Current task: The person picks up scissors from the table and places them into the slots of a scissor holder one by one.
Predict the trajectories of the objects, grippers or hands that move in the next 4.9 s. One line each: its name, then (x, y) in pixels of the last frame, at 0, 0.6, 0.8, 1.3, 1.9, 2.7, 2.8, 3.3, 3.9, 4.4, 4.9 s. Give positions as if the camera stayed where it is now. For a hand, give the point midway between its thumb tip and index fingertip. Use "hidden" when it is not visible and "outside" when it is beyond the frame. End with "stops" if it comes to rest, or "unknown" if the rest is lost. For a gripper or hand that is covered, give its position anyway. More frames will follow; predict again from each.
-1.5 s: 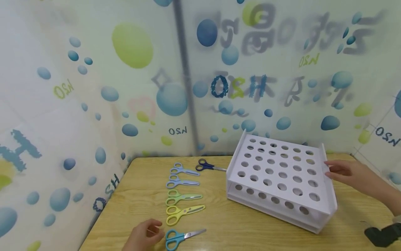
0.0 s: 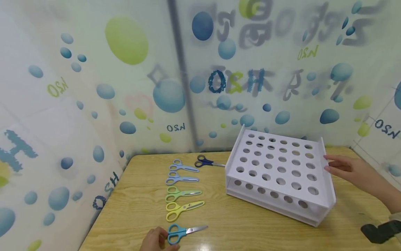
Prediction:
teal-handled scissors: (183, 232) (186, 232) (185, 231) (182, 226) (185, 221) (191, 199) (193, 192) (206, 166) (223, 147) (235, 139) (238, 140)
left hand: (170, 241) (172, 241) (172, 239) (168, 234) (169, 219) (179, 191) (180, 185) (194, 156) (211, 135) (223, 128) (229, 130)

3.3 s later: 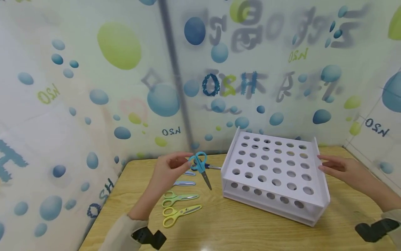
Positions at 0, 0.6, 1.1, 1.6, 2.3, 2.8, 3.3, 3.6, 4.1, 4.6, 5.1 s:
teal-handled scissors: (202, 169) (218, 149) (230, 141) (233, 142) (237, 150) (238, 154) (238, 156) (239, 156) stops
left hand: (189, 159) (206, 138) (218, 130) (223, 132) (229, 141) (230, 147) (230, 148) (231, 148) (232, 150) stops

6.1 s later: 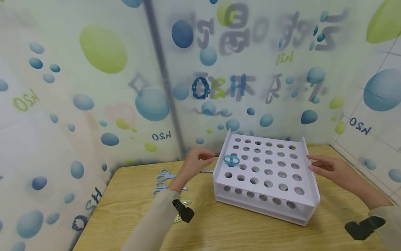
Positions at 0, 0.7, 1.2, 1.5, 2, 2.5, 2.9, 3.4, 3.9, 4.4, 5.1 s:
yellow scissors: (177, 219) (177, 219) (177, 219) (177, 219) (177, 219) (177, 219) (177, 219) (177, 219) (177, 219) (171, 217) (169, 216)
left hand: (210, 158) (198, 166) (190, 178) (184, 186) (171, 201) (159, 215) (150, 225) (152, 234) (156, 234) (157, 233) (154, 231)

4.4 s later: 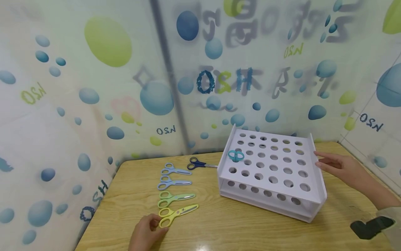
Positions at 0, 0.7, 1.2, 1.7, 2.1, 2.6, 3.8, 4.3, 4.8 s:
yellow scissors: (175, 213) (173, 213) (173, 211) (176, 206) (180, 202) (188, 195) (217, 164) (227, 153) (237, 147)
left hand: (161, 225) (158, 224) (157, 219) (160, 212) (164, 203) (176, 192) (203, 154) (213, 144) (225, 137)

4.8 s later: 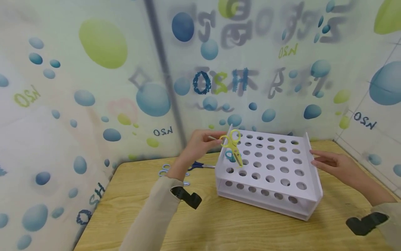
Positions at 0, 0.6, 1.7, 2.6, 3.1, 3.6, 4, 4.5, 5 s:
yellow scissors: (234, 147) (252, 146) (258, 156) (258, 162) stops
left hand: (222, 137) (241, 135) (249, 146) (252, 153) (249, 152) (229, 144) (209, 143) (191, 152) (176, 164)

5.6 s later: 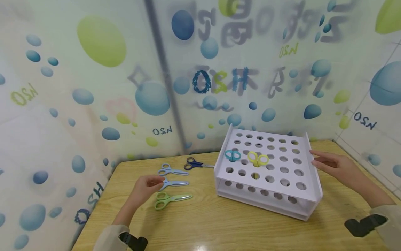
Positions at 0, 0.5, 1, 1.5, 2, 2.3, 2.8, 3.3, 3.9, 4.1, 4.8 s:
light green scissors: (170, 199) (170, 199) (170, 199) (170, 198) (170, 199) (171, 198) (169, 199) (167, 198) (168, 198) (168, 197) (175, 191)
left hand: (161, 182) (150, 196) (153, 207) (155, 208) (156, 207) (156, 208) (154, 208) (151, 204) (150, 198) (150, 194) (163, 183)

